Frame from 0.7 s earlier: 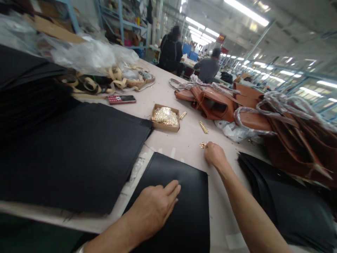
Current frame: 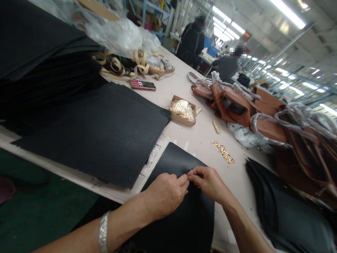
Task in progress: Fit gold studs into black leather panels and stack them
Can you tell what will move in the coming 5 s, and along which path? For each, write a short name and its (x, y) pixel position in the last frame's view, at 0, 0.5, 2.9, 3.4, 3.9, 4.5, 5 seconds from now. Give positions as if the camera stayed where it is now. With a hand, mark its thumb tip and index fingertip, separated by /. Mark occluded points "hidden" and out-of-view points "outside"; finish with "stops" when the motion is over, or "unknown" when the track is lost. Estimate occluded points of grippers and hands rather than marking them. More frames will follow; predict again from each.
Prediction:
black leather panel: (179, 200) (178, 195) (284, 210) (312, 232) (312, 232) hidden hidden
small gold stud: (188, 176) (189, 176) (313, 209) hidden hidden hidden hidden
right hand: (190, 177)/(188, 179) (189, 176)/(191, 178) outside (225, 200)/(221, 190) (144, 226)/(129, 233) (124, 135)/(130, 142) (134, 135)/(138, 134)

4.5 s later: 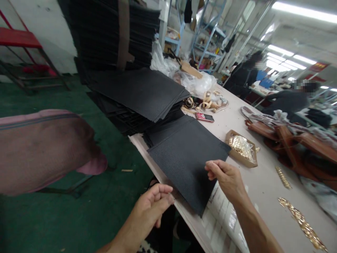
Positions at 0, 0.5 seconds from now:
left hand: (172, 193)/(173, 193) (175, 182)/(170, 194)
right hand: (207, 163)/(205, 169) (210, 163)/(207, 161)

